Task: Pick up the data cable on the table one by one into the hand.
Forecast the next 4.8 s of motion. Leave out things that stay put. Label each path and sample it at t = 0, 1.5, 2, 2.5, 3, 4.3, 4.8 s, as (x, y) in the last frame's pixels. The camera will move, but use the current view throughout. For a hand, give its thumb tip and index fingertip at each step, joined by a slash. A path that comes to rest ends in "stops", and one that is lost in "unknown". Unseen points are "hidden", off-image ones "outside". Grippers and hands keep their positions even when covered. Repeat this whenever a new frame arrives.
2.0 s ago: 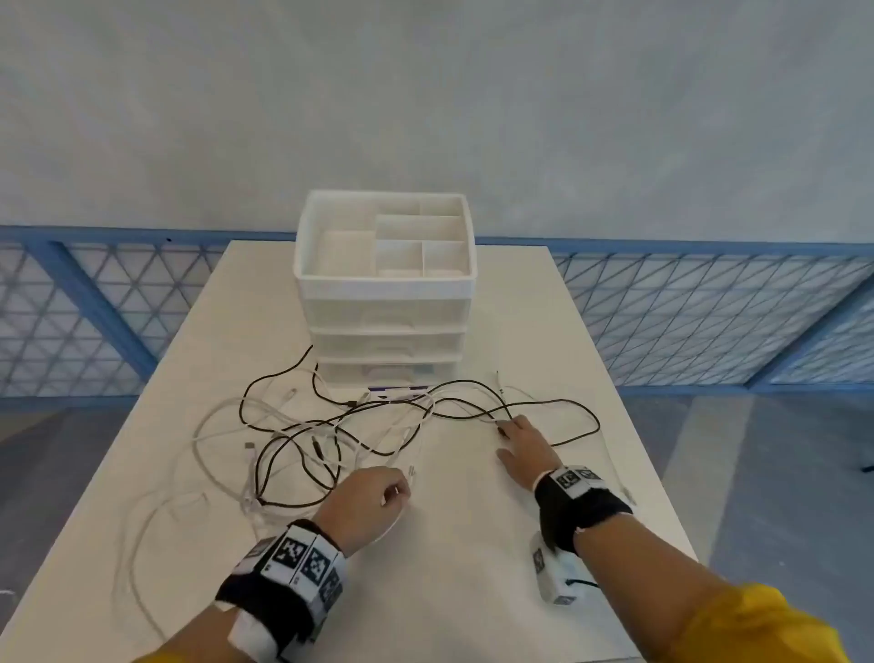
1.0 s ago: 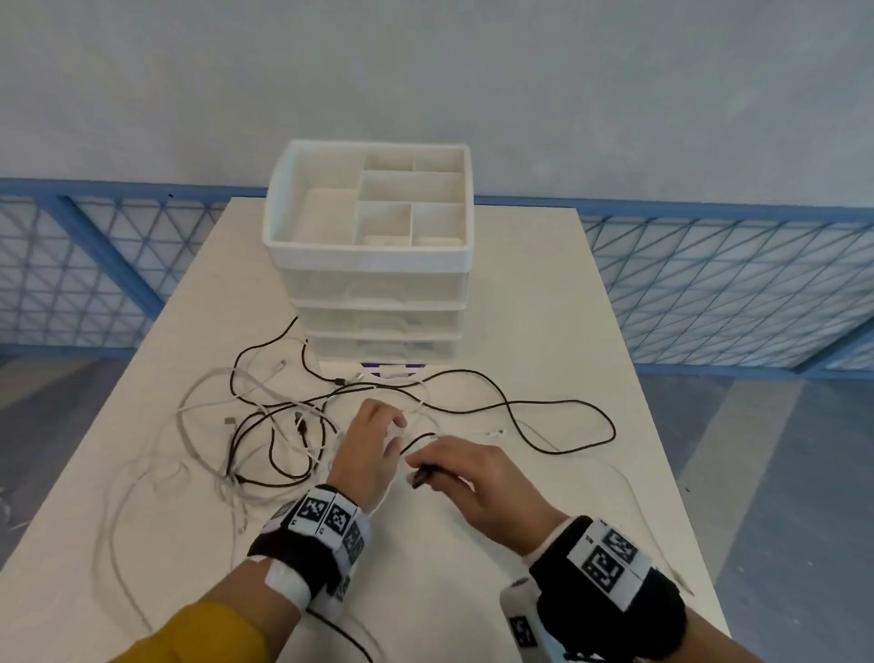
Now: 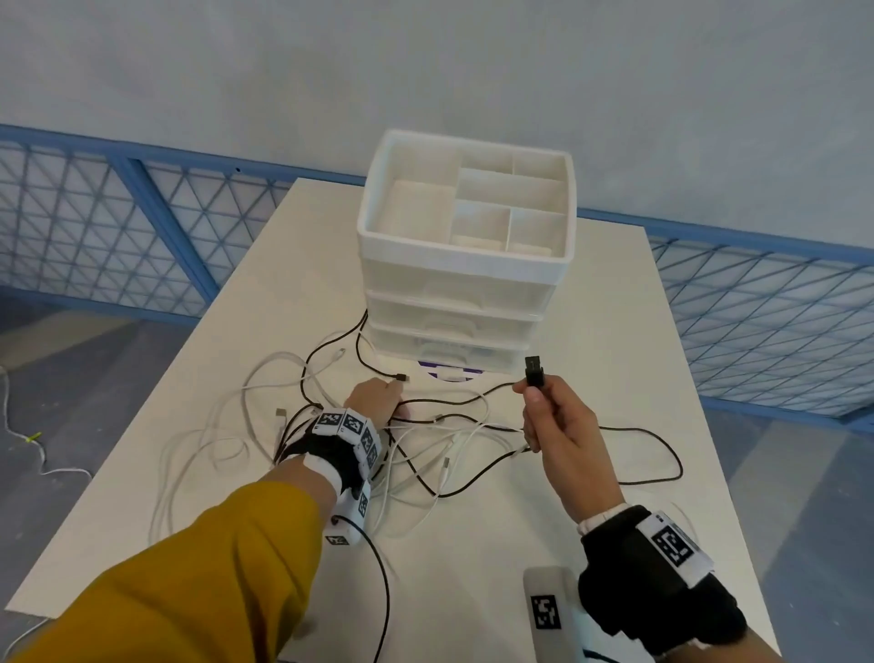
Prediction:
black and white data cables: (437, 427) (438, 414) (386, 429) (395, 427) (378, 435) (371, 459) (376, 473)
left hand: (400, 393)/(398, 415) (434, 403)/(433, 408) (330, 410)/(334, 426) (359, 426)/(349, 431) (379, 412)/(360, 429) (280, 636)/(274, 633) (369, 437)/(364, 441)
right hand: (531, 391)/(511, 393) (464, 399)/(460, 398) (509, 333)/(488, 364) (433, 398)/(427, 402) (387, 410)/(385, 397) (424, 378)/(417, 388) (376, 447)/(377, 461)

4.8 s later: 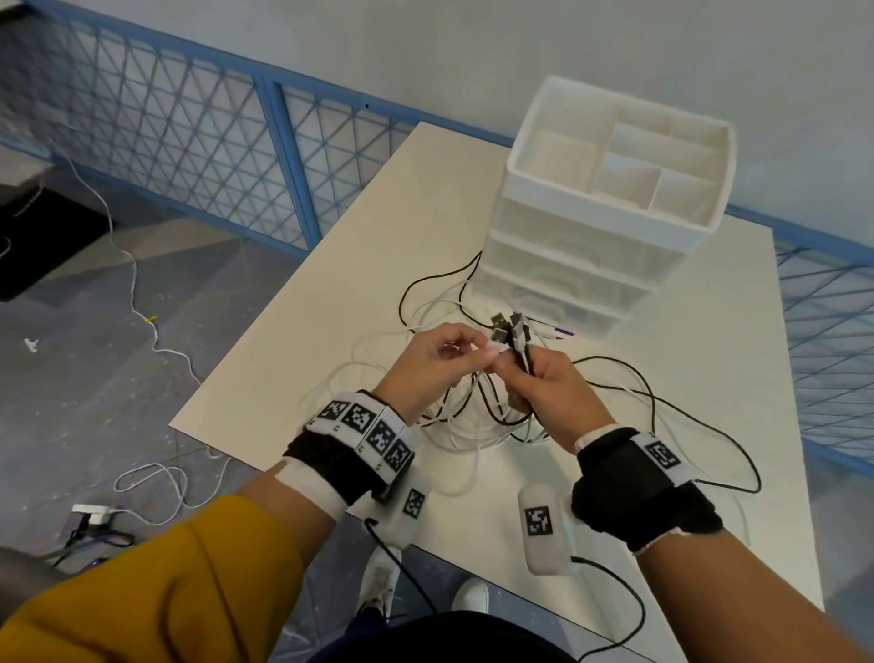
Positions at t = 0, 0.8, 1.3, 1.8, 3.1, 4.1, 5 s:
black and white data cables: (492, 383) (516, 375) (486, 375) (487, 371) (503, 387) (504, 362) (469, 359)
left hand: (490, 352)/(488, 352) (505, 390)/(503, 412) (414, 394)/(426, 376) (478, 327)/(471, 322) (458, 381)/(439, 381) (550, 322)/(562, 348) (475, 255)/(482, 281)
right hand: (492, 362)/(495, 373) (522, 365)/(533, 363) (551, 354)/(533, 364) (521, 343)/(519, 350) (596, 368)/(568, 372) (502, 328)/(493, 322) (502, 388)/(517, 417)

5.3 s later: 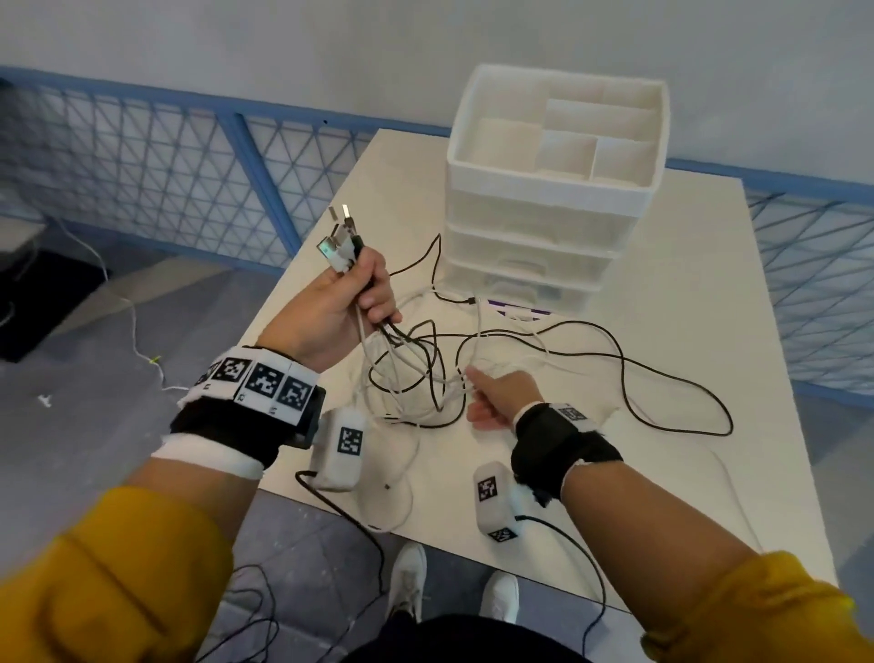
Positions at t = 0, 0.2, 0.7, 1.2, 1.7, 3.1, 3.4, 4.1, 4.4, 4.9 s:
black and white data cables: (410, 362) (408, 369) (415, 365) (419, 356) (412, 361) (388, 350) (366, 336) (426, 302) (475, 296) (572, 253)
left hand: (373, 251)/(383, 277) (367, 264)/(378, 290) (338, 250)/(346, 275) (351, 234)/(361, 259) (329, 248)/(335, 273) (331, 252)/(342, 274) (315, 247)/(325, 269) (447, 227)/(466, 255) (515, 206)/(520, 244) (581, 298)/(578, 308)
right hand: (463, 371)/(471, 394) (464, 391)/(465, 394) (508, 401)/(520, 348) (541, 399)/(535, 393) (490, 419)/(488, 409) (423, 377)/(435, 373) (412, 371)/(430, 361) (423, 273)/(428, 271) (517, 176)/(521, 174) (595, 173)/(546, 218)

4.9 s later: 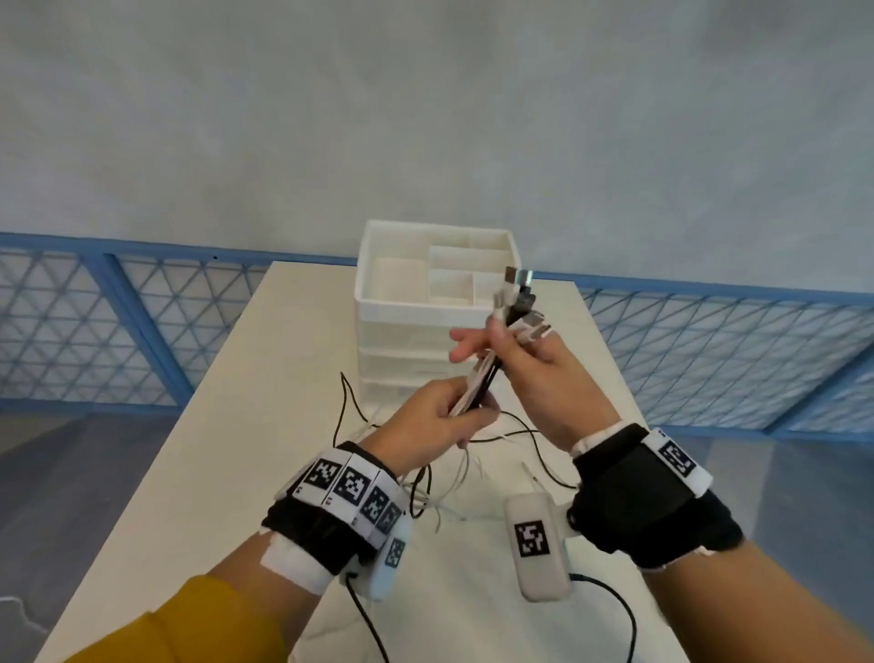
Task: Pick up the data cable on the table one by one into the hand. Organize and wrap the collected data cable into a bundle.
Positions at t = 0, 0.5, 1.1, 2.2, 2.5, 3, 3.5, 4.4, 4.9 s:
black and white data cables: (481, 376) (513, 360) (507, 339) (573, 271) (587, 304) (556, 320) (527, 337) (566, 341) (527, 335)
left hand: (493, 408)/(494, 419) (510, 359)/(511, 397) (540, 370)/(515, 308) (437, 337)/(421, 341) (480, 320)/(504, 316) (500, 329)/(477, 281) (449, 356)/(445, 332) (523, 342)/(515, 354) (514, 364)/(513, 313)
right hand: (487, 320)/(457, 354) (542, 281)/(526, 332) (494, 283)/(490, 315) (754, 41)/(764, 154) (642, 102)/(677, 187) (649, 154)/(668, 231) (605, 179)/(625, 248) (586, 256)/(600, 295) (539, 339)/(575, 335)

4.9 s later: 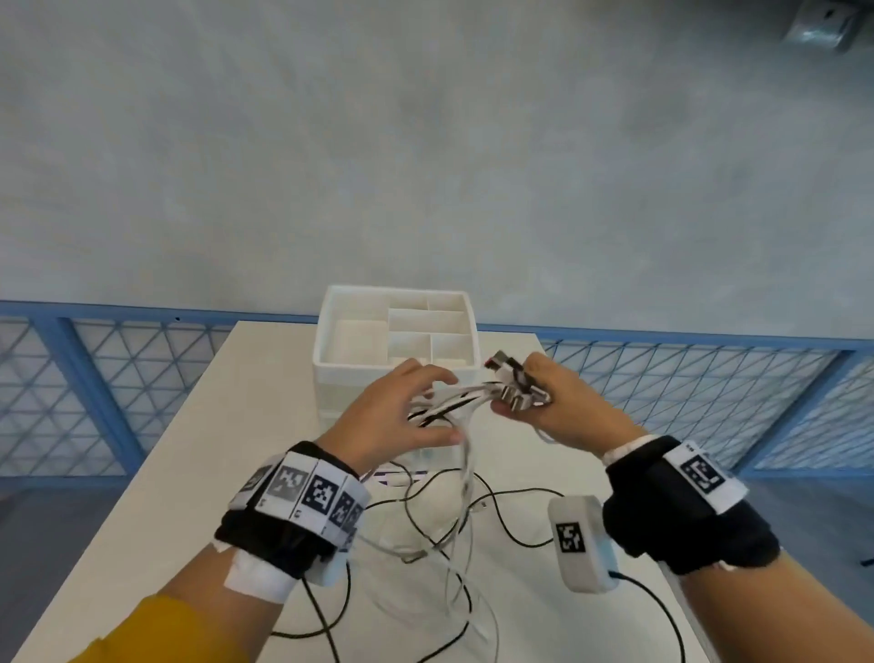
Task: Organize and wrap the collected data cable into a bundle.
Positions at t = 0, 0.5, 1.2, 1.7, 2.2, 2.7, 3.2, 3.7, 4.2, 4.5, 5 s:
black and white data cables: (475, 399) (472, 353) (482, 346) (501, 348) (559, 288) (546, 305) (569, 300) (522, 355) (553, 332) (566, 337) (569, 302)
left hand: (464, 428)/(462, 377) (393, 362)/(385, 376) (342, 337)/(355, 356) (410, 443)/(395, 375) (437, 405)/(439, 402) (488, 359)/(498, 363) (490, 361)/(490, 384) (506, 385)/(523, 383) (446, 436)/(433, 388) (424, 412)/(417, 377) (493, 478)/(516, 442)
right hand: (487, 402)/(519, 398) (504, 346)/(507, 364) (526, 338)/(528, 354) (529, 321)/(530, 341) (590, 264)/(599, 281) (553, 302)/(560, 341) (583, 302)/(585, 328) (474, 370)/(477, 369) (534, 292)/(524, 308) (562, 274)/(564, 306) (513, 268)/(563, 290)

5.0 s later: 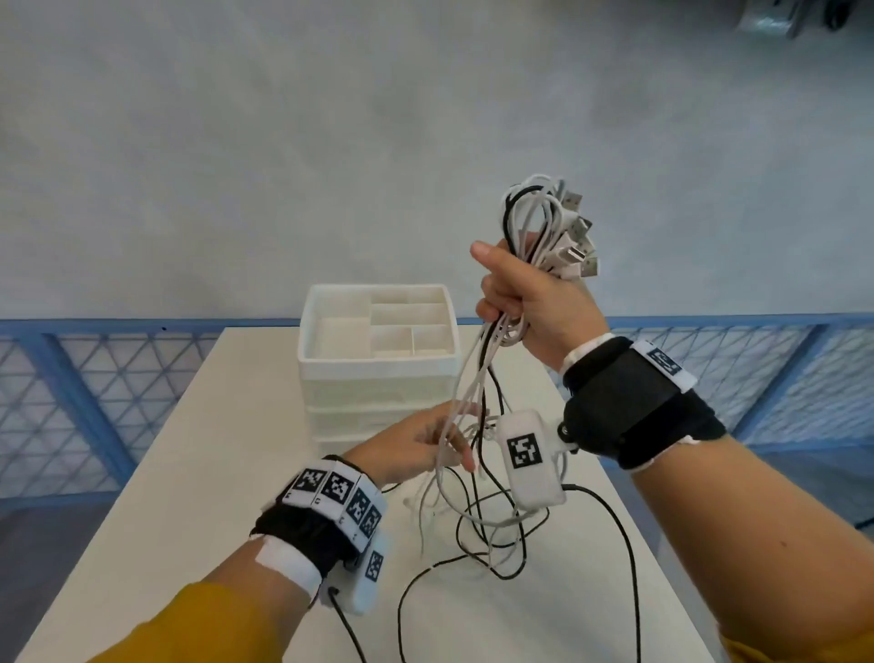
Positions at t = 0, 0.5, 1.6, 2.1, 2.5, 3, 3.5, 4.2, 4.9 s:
black and white data cables: (526, 280) (598, 302) (518, 322) (570, 339) (573, 348) (556, 347) (520, 298) (488, 400) (482, 401)
left hand: (471, 455)/(490, 419) (448, 422)/(451, 420) (426, 360)/(445, 372) (447, 449)/(423, 355) (408, 412)/(401, 425) (349, 380)/(360, 396) (513, 438)/(477, 350) (463, 397)/(470, 397) (435, 408)/(434, 435)
right hand: (473, 252)/(518, 269) (560, 249)/(612, 276) (475, 272)/(528, 293) (523, 306)/(576, 327) (536, 305)/(588, 332) (517, 310)/(566, 336) (459, 284)/(497, 320) (450, 444)/(458, 409) (465, 407)/(468, 401)

